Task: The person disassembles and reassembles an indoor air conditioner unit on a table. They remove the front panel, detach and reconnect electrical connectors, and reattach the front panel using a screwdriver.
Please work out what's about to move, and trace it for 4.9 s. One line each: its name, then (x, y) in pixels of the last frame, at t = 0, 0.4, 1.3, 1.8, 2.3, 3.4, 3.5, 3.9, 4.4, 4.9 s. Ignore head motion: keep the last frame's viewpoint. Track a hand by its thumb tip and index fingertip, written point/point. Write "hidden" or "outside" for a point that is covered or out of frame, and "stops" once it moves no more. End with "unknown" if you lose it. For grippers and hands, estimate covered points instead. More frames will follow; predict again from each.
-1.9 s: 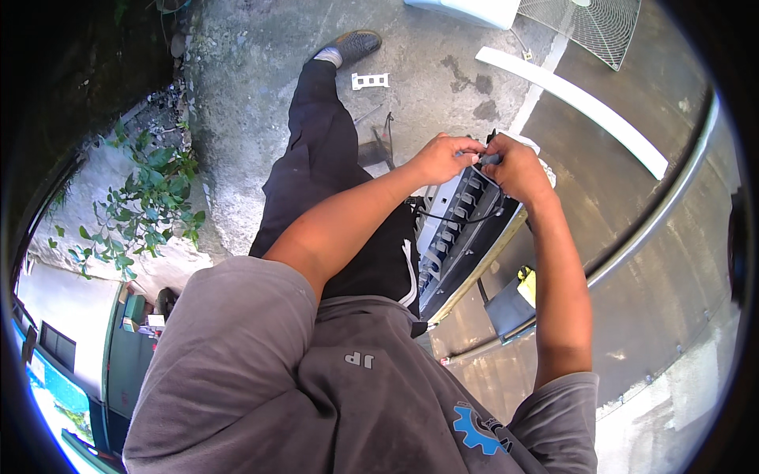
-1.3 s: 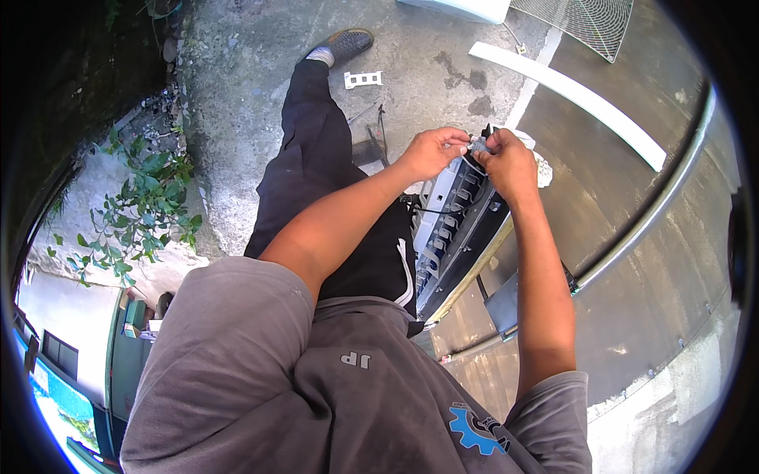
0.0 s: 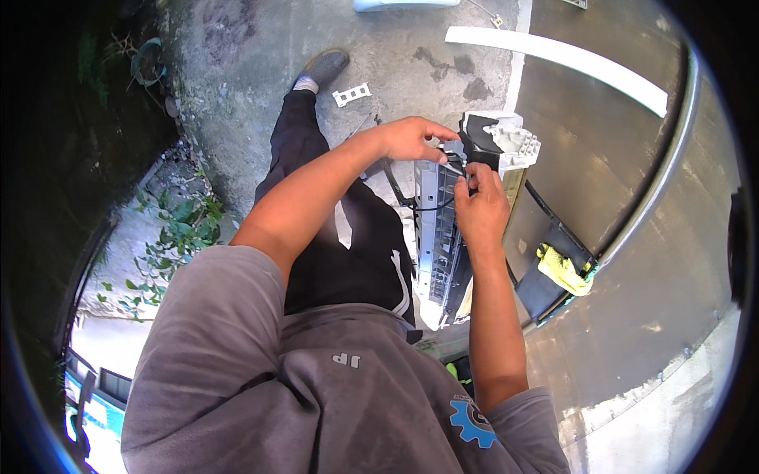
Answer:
black cable with white sleeve: (439, 206) (435, 203) (437, 197) (441, 222) (448, 229) (464, 185) (465, 190) (451, 216) (448, 253) (450, 245)
small gray plastic component: (454, 149) (451, 152) (451, 155) (437, 156) (446, 158) (445, 141) (445, 139) hidden hidden hidden
left hand: (444, 159)/(456, 141) (441, 164)/(458, 147) (445, 166)/(452, 150) (438, 172)/(452, 150) (445, 179)/(450, 147) (458, 164)/(435, 133) (458, 162)/(434, 132) (453, 154)/(431, 125) (455, 140)/(444, 113) (427, 220)/(447, 215)
right hand: (459, 181)/(470, 175) (456, 178)/(464, 171) (421, 203)/(432, 198) (450, 203)/(462, 196) (472, 200)/(476, 199) (466, 192)/(471, 188) (470, 195)/(474, 194) (446, 227)/(452, 214) (447, 255)/(450, 252) (447, 249)/(451, 246)

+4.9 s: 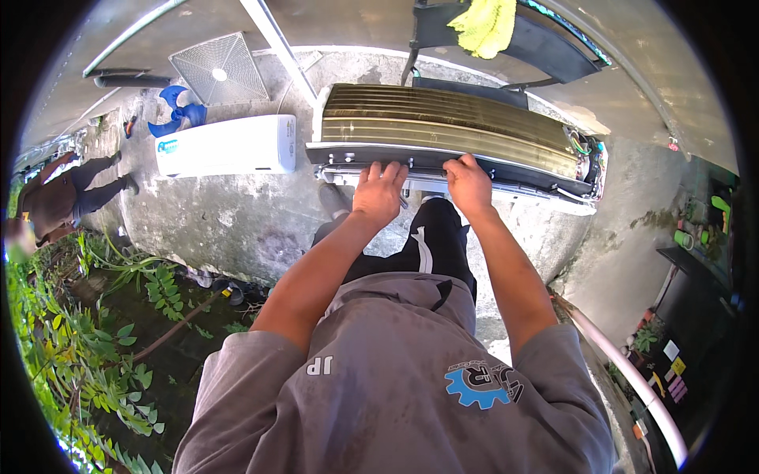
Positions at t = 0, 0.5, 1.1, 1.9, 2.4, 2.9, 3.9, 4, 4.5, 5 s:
black cable with white sleeve: (441, 168) (488, 180) (507, 183) (532, 183) (536, 191) (552, 189) (535, 185) (534, 186) (539, 187) (545, 188)
left hand: (394, 191)/(401, 169) (446, 202)/(455, 178) (470, 198)/(470, 173) (546, 178)/(544, 171) (529, 204)/(529, 184) (562, 206)/(567, 194) (563, 196)/(562, 193) (563, 196)/(562, 192) (569, 198)/(566, 194) (575, 202)/(574, 196)
right hand: (450, 171)/(446, 167) (499, 191)/(492, 186) (538, 204)/(533, 194) (562, 204)/(550, 192) (554, 200)/(544, 188) (592, 209)/(591, 201) (581, 207)/(577, 197) (580, 207)/(573, 196) (580, 203)/(575, 198) (581, 199)/(577, 196)

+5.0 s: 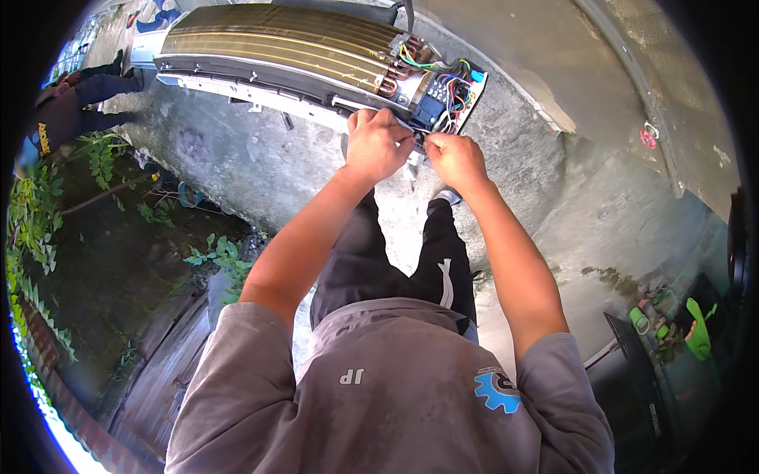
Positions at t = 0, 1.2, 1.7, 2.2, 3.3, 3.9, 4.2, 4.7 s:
left hand: (408, 142)/(409, 135) (403, 131)/(402, 125) (396, 127)/(395, 125) (439, 146)/(440, 137) (454, 108)/(451, 102) (452, 110)/(457, 97) (444, 120)/(453, 107) (443, 117)/(449, 110)
right hand: (427, 145)/(428, 142) (413, 171)/(415, 144) (430, 180)/(428, 163) (480, 139)/(471, 125) (462, 114)/(464, 106) (485, 99)/(472, 83) (465, 99)/(477, 94) (468, 98)/(480, 91)

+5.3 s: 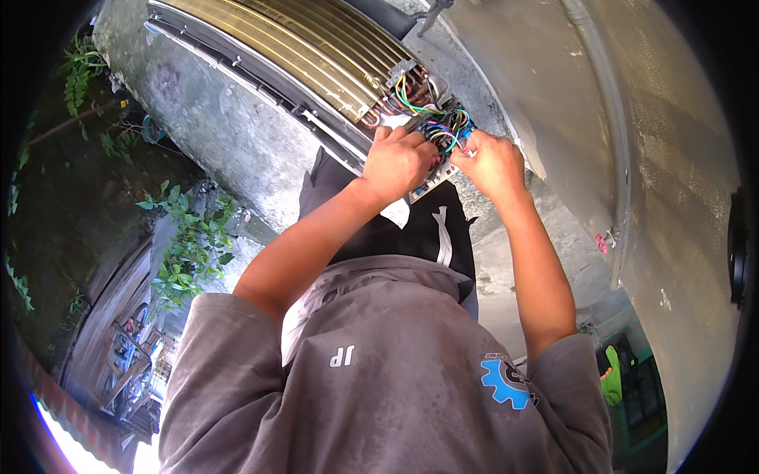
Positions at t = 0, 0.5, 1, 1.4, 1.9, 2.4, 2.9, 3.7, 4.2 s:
control circuit board with colored wires: (444, 167) (443, 169) (443, 168) (444, 166) (452, 157) (449, 154) (453, 147) (441, 156) (441, 154)
left hand: (429, 161)/(429, 156) (430, 173)/(433, 167) (422, 174)/(429, 168) (424, 173)/(429, 171) (435, 194)/(434, 166) (412, 182)/(417, 163) (436, 157)/(431, 158) (400, 182)/(406, 165) (408, 179)/(418, 158)
right hand: (457, 152)/(475, 151) (458, 153)/(475, 152) (459, 155)/(476, 152) (460, 154)/(477, 151) (466, 149)/(473, 151) (468, 147)/(479, 139) (451, 141)/(457, 131) (446, 136)/(455, 127) (446, 134)/(451, 138)

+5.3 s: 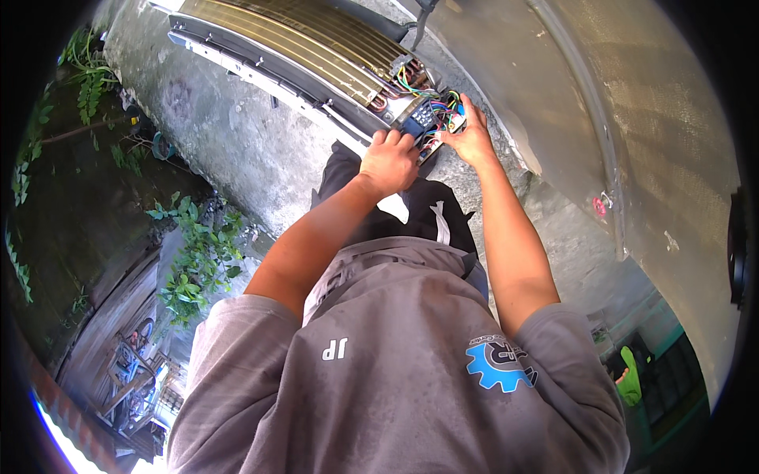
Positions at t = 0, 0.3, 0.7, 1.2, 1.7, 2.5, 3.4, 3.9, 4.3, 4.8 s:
left hand: (410, 162)/(412, 158) (409, 162)/(414, 152) (420, 158)/(418, 151) (422, 154)/(429, 128) (421, 162)/(424, 138) (436, 99)/(436, 95) (438, 92)/(438, 88) (439, 102)/(442, 92) stops
right hand: (437, 137)/(465, 94) (436, 127)/(465, 91) (447, 135)/(462, 92) (439, 130)/(462, 93) (431, 106)/(438, 86) (451, 102)/(459, 104) (457, 123)/(457, 122) (446, 106)/(464, 105) (442, 108)/(455, 107) (441, 105)/(451, 97)

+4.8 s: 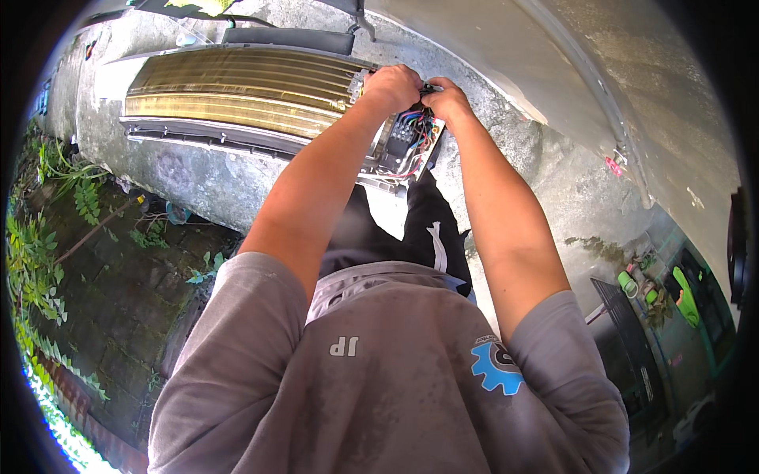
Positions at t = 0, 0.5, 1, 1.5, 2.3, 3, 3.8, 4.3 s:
control circuit board with colored wires: (431, 142) (430, 140) (431, 136) (432, 139) (430, 142) (433, 141) (443, 154) (443, 154)
left hand: (415, 99)/(417, 89) (415, 98)/(418, 89) (415, 97)/(422, 90) (416, 97)/(422, 89) (413, 97)/(423, 91) (410, 96)/(414, 88) (385, 180)/(389, 169) (389, 169)/(388, 166)
right hand: (419, 98)/(427, 84) (418, 99)/(422, 84) (435, 100)/(432, 90) (437, 94)/(432, 89) (433, 94)/(437, 84) (419, 94)/(423, 91) (433, 98)/(437, 82) (412, 167)/(402, 160)

